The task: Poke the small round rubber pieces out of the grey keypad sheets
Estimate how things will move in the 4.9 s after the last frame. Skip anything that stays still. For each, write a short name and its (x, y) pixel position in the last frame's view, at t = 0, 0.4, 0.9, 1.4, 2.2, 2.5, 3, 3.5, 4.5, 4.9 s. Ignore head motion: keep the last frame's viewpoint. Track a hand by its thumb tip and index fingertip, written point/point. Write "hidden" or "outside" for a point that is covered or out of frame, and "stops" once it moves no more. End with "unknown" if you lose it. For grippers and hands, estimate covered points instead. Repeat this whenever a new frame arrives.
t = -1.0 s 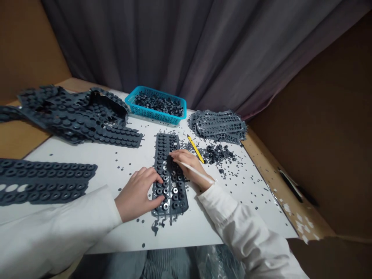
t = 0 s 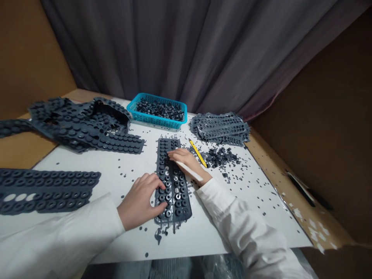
white flat poking stick: (189, 170) (192, 160) (193, 156) (190, 159) (190, 153) (190, 149) (186, 149) (186, 152) (185, 147) (187, 141)
right hand: (171, 160)/(168, 162) (172, 161)/(170, 162) (175, 152)/(172, 153) (171, 154)/(168, 154) (171, 148)/(167, 148) (173, 144)/(171, 144) (170, 149)/(169, 148) (169, 149)/(165, 148) (171, 140)/(168, 139) (170, 141)/(167, 141)

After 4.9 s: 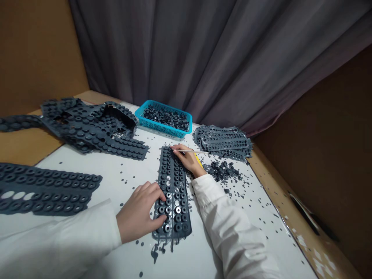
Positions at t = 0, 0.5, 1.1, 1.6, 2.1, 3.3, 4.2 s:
white flat poking stick: (191, 152) (190, 152) (194, 149) (186, 150) (189, 147) (187, 156) (188, 162)
right hand: (174, 150)/(171, 150) (173, 150)/(171, 150) (175, 146)/(173, 146) (169, 149)/(167, 148) (173, 147)/(170, 146) (170, 156)/(168, 155) (170, 160)/(168, 160)

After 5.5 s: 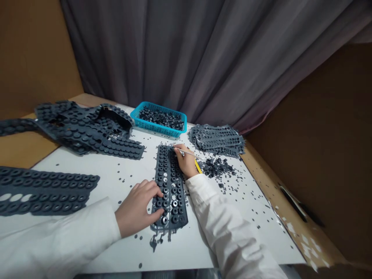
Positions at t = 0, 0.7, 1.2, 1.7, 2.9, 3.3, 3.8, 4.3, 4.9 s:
white flat poking stick: (189, 153) (183, 164) (186, 155) (183, 157) (190, 155) (190, 155) (190, 157) (191, 160) (187, 170)
left hand: (159, 206)/(160, 200) (160, 207)/(160, 202) (159, 207)/(161, 202) (160, 207)/(161, 201) (158, 162)/(158, 162) (161, 159)/(160, 158) (161, 159)/(158, 160) (160, 158)/(158, 157) (156, 166)/(158, 162)
right hand: (175, 148)/(172, 147) (164, 159)/(162, 159) (166, 155)/(163, 154) (165, 158)/(164, 157) (170, 152)/(170, 153) (171, 152)/(170, 153) (171, 152)/(169, 154) (169, 156)/(168, 156) (166, 164)/(164, 164)

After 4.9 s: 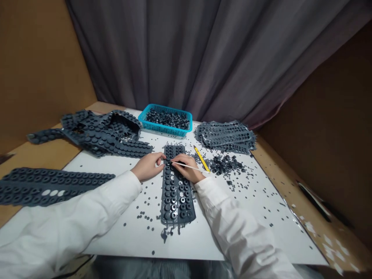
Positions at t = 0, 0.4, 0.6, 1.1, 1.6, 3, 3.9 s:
white flat poking stick: (194, 168) (192, 170) (190, 175) (199, 173) (196, 181) (199, 198) (204, 206)
left hand: (164, 165)/(166, 161) (165, 165)/(166, 161) (166, 165)/(166, 162) (165, 168)/(165, 166) (165, 175)/(166, 173) (168, 186)/(165, 184) (168, 191)/(166, 187)
right hand: (173, 163)/(171, 163) (171, 164)/(170, 164) (170, 163)/(168, 164) (178, 168)/(177, 167) (175, 176)/(172, 175) (176, 189)/(172, 188) (177, 194)/(172, 193)

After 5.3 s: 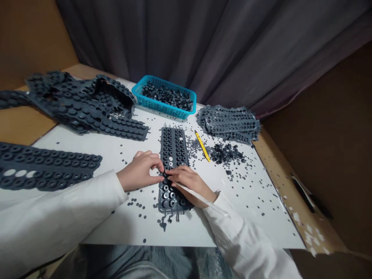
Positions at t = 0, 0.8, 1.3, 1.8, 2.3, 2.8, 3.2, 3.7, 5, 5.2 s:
white flat poking stick: (201, 198) (205, 198) (200, 218) (194, 224) (207, 195) (205, 198) (200, 218) (214, 215) stops
left hand: (163, 177)/(161, 173) (162, 178)/(158, 177) (162, 183)/(160, 180) (162, 182)/(161, 180) (163, 182)/(161, 180) (164, 182)/(162, 180) (165, 182)/(162, 179) (164, 192)/(160, 193) (164, 202)/(160, 200) (163, 202)/(159, 200)
right hand: (172, 184)/(168, 183) (174, 191)/(169, 189) (172, 189)/(166, 186) (171, 187)/(166, 184) (176, 185)/(173, 184) (174, 191)/(170, 189) (175, 185)/(169, 182) (180, 214)/(175, 211) (182, 205)/(176, 201) (179, 212)/(174, 207)

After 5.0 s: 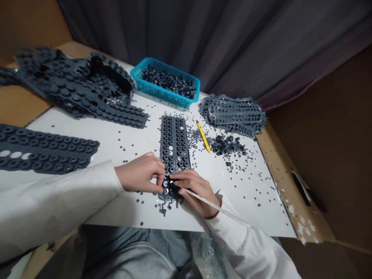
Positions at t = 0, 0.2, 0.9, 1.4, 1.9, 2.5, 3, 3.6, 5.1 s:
grey rubber keypad sheet: (175, 155) (175, 154) (175, 155) (175, 155) (176, 154) (175, 154) (176, 156) (192, 142) (237, 137)
white flat poking stick: (214, 206) (212, 205) (201, 236) (213, 209) (212, 219) (210, 234) (246, 183) (231, 185) (317, 160)
left hand: (162, 189)/(158, 187) (161, 189)/(157, 187) (161, 183)/(157, 185) (159, 189)/(158, 186) (161, 191)/(158, 185) (160, 190)/(157, 174) (160, 198)/(161, 182) (201, 161)/(200, 165) (211, 129)/(209, 126)
right hand: (180, 192)/(174, 188) (176, 198)/(171, 194) (173, 187)/(169, 187) (177, 203)/(172, 198) (172, 204)/(169, 199) (175, 189)/(169, 189) (218, 156)/(215, 156) (231, 155)/(221, 149) (283, 144)/(285, 153)

